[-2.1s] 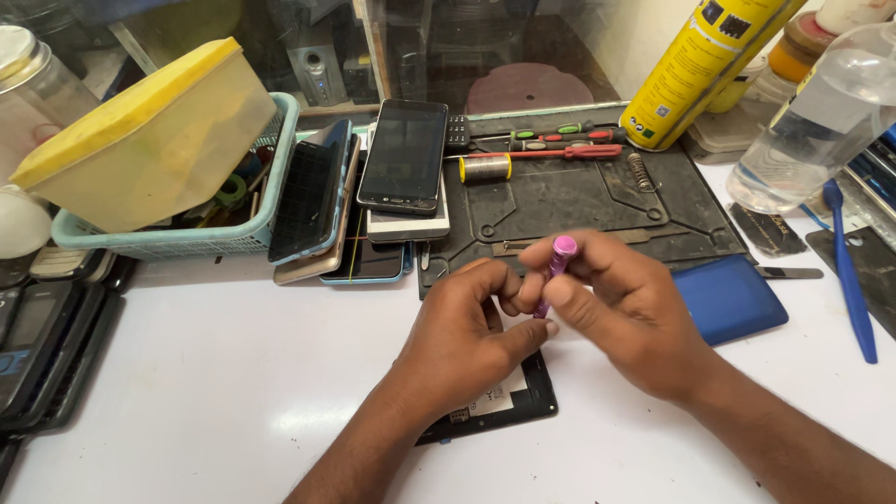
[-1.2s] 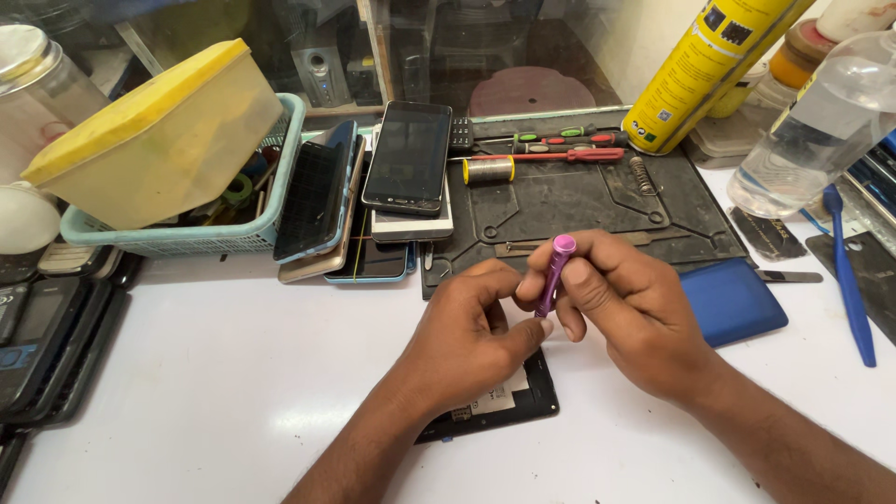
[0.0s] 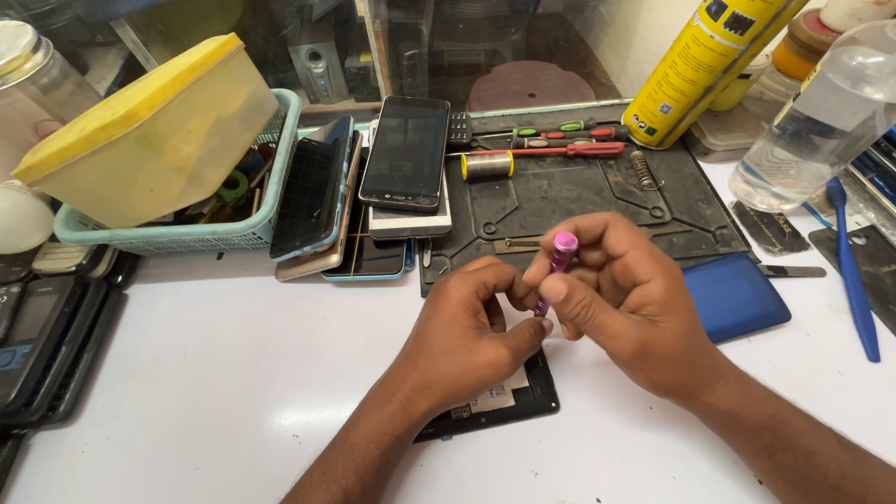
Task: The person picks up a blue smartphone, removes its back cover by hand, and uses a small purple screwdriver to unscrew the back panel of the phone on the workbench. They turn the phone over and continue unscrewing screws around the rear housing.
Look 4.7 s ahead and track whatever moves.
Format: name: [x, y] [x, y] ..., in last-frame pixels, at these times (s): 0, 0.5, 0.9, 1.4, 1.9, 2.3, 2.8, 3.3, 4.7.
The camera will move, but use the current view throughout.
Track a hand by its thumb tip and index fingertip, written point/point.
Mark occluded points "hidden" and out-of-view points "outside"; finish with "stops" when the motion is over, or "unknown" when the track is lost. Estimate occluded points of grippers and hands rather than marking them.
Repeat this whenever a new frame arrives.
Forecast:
small purple screwdriver: [553, 276] [567, 274] [591, 256] [614, 235] [608, 242] [609, 250] [585, 291] [570, 301] [553, 308]
black smartphone with back cover removed: [484, 389] [483, 389] [477, 388] [477, 388] [477, 388] [477, 388] [478, 388] [462, 366] [460, 367]
left hand: [542, 329]/[528, 313] [520, 340]/[532, 311] [539, 325]/[531, 315] [471, 247]/[468, 243] [459, 256]/[468, 249] [480, 269]/[483, 254] [538, 368]/[509, 315] [526, 390]/[507, 306] [523, 393]/[505, 315]
right hand: [560, 284]/[552, 250] [577, 266]/[566, 251] [613, 240]/[601, 229] [633, 215]/[633, 204] [624, 222]/[623, 209] [620, 224]/[623, 218] [591, 275]/[592, 265] [576, 295]/[569, 272] [567, 307]/[530, 278]

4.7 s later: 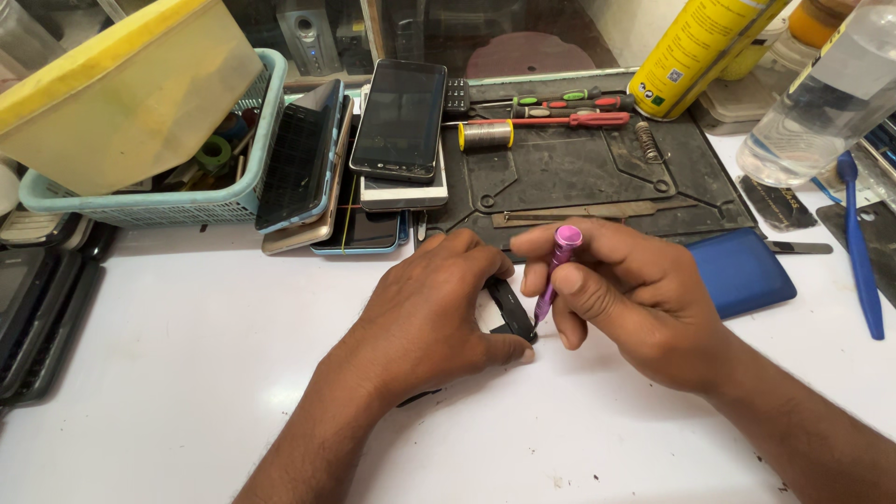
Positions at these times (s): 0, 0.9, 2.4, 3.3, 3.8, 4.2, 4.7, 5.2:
right hand: [566, 279]/[528, 249] [574, 264]/[559, 248] [583, 260]/[545, 256] [579, 266]/[564, 253] [571, 271]/[569, 252] [580, 267]/[532, 256] [578, 264]/[541, 264] [574, 269]/[538, 261]

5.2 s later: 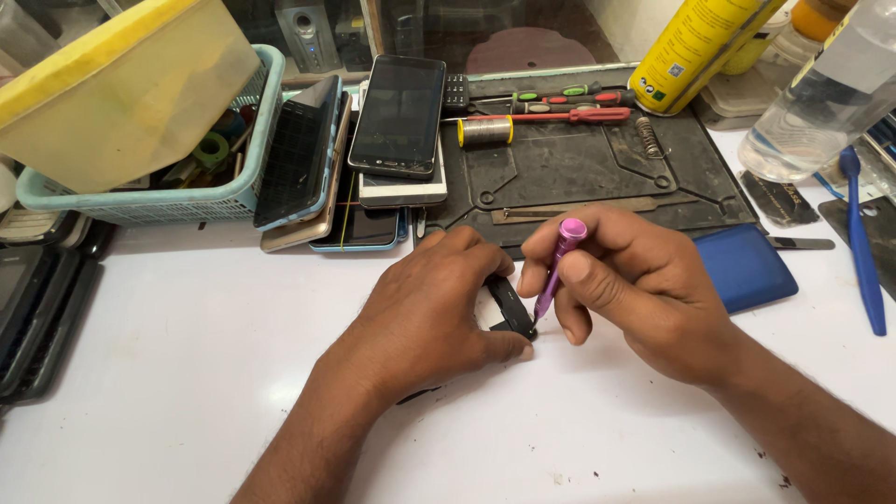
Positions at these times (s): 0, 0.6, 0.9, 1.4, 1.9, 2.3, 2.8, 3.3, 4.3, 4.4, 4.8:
small purple screwdriver: [554, 274] [563, 322] [553, 338] [550, 358] [552, 359] [569, 327] [547, 352] [545, 358] [563, 323] [568, 314] [563, 326]
black smartphone with back cover removed: [455, 337] [451, 327] [453, 323] [450, 321] [448, 324] [453, 324] [449, 321] [448, 321] [445, 310] stops
left hand: [520, 367]/[501, 286] [503, 360]/[492, 275] [507, 359]/[493, 275] [506, 358]/[491, 282] [505, 356]/[490, 278] [503, 367]/[492, 279] [498, 356]/[491, 282] [498, 356]/[490, 276] [500, 345]/[487, 278] [504, 347]/[489, 275] [502, 346]/[490, 269]
right hand: [575, 264]/[539, 256] [554, 338]/[521, 316] [547, 351]/[526, 331] [540, 369]/[543, 339] [537, 372]/[534, 330] [552, 338]/[535, 313] [542, 360]/[527, 326] [532, 366]/[523, 325] [547, 334]/[537, 300] [555, 327]/[532, 299] [549, 337]/[536, 308]

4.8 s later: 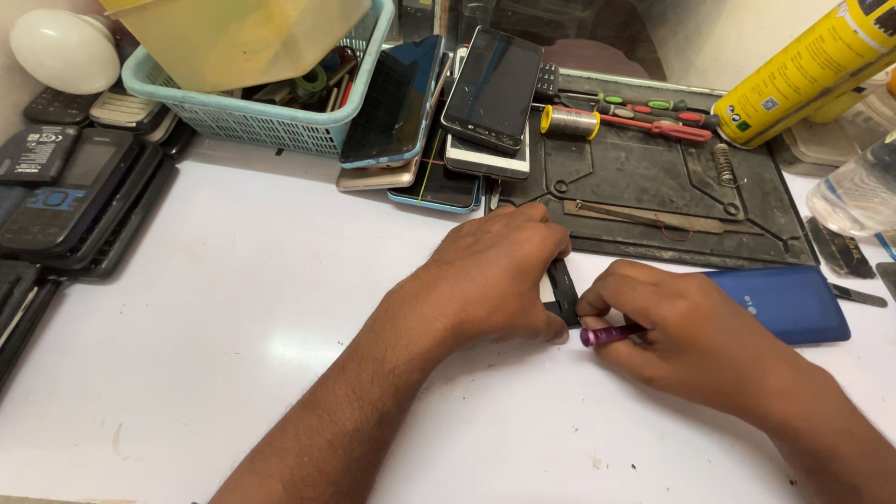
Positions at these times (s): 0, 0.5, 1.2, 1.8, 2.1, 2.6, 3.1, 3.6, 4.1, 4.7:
small purple screwdriver: [615, 333] [603, 337] [626, 305] [632, 281] [582, 200] [705, 166] [723, 214] [637, 264] [617, 270] [614, 281]
black smartphone with back cover removed: [505, 291] [503, 292] [507, 293] [503, 293] [498, 296] [529, 306] [551, 296] stops
left hand: [554, 340]/[553, 266] [555, 337]/[550, 271] [554, 342]/[552, 268] [551, 339]/[536, 263] [531, 318]/[502, 257] [552, 349]/[530, 273] [542, 349]/[540, 261] [522, 355]/[521, 262] [524, 349]/[526, 257] [519, 348]/[524, 258]
right hand: [597, 342]/[591, 312] [578, 343]/[594, 316] [614, 324]/[606, 299] [593, 292]/[608, 286] [547, 211]/[574, 211] [672, 175]/[659, 175] [759, 183]/[713, 184] [627, 275]/[631, 243] [603, 282]/[605, 255] [604, 299]/[583, 259]

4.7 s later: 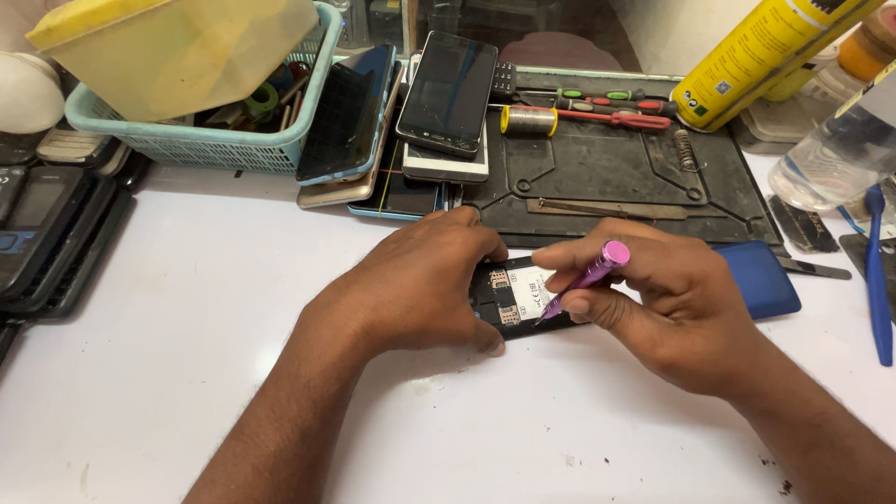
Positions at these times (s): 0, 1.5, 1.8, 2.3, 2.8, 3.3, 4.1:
small purple screwdriver: [577, 287] [571, 268] [574, 268] [563, 272] [567, 267] [562, 262] [562, 257]
left hand: [492, 359]/[493, 267] [559, 316]/[551, 302] [562, 319]/[547, 303] [557, 320]/[550, 302] [559, 328]/[528, 301] [557, 309]/[538, 296] [551, 313]/[527, 292]
right hand: [569, 305]/[545, 267] [576, 275]/[556, 271] [569, 278]/[577, 254] [571, 274]/[540, 275] [557, 289]/[567, 259] [574, 258]/[540, 273] [579, 249]/[547, 262]

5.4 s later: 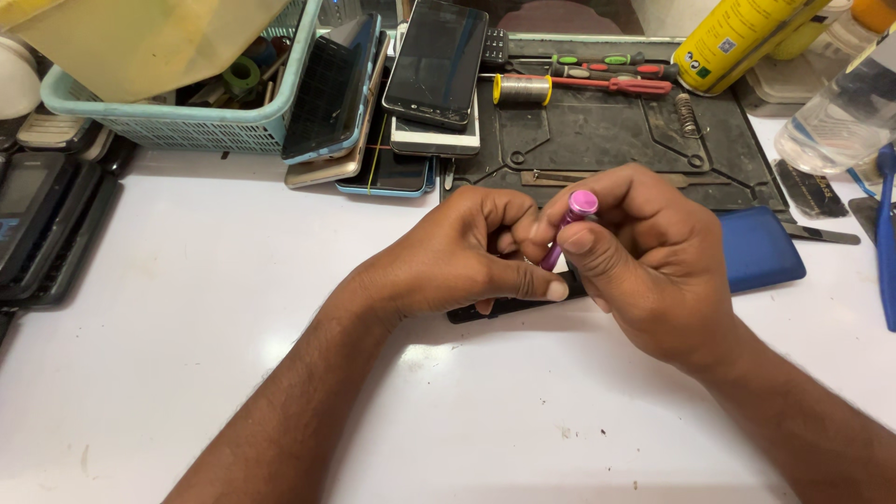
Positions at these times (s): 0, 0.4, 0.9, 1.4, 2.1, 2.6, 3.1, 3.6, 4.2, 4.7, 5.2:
small purple screwdriver: [561, 239] [560, 235] [557, 233] [559, 222] [561, 233] [562, 239] [568, 230] [565, 233] [552, 252] [558, 251] [561, 258]
left hand: [560, 292]/[526, 267] [553, 287]/[530, 270] [556, 288]/[530, 262] [560, 284]/[524, 261] [557, 284]/[533, 273] [554, 287]/[539, 270] [559, 285]/[529, 265] [556, 288]/[547, 268] [481, 311]/[474, 239] stops
right hand: [577, 232]/[564, 216] [582, 221]/[539, 228] [571, 232]/[553, 225] [565, 240]/[577, 198] [583, 231]/[557, 215] [574, 239]/[557, 219] [557, 233]/[568, 205] [573, 229]/[545, 219] [546, 224]/[615, 217] [575, 234]/[620, 208] [578, 263]/[575, 228]

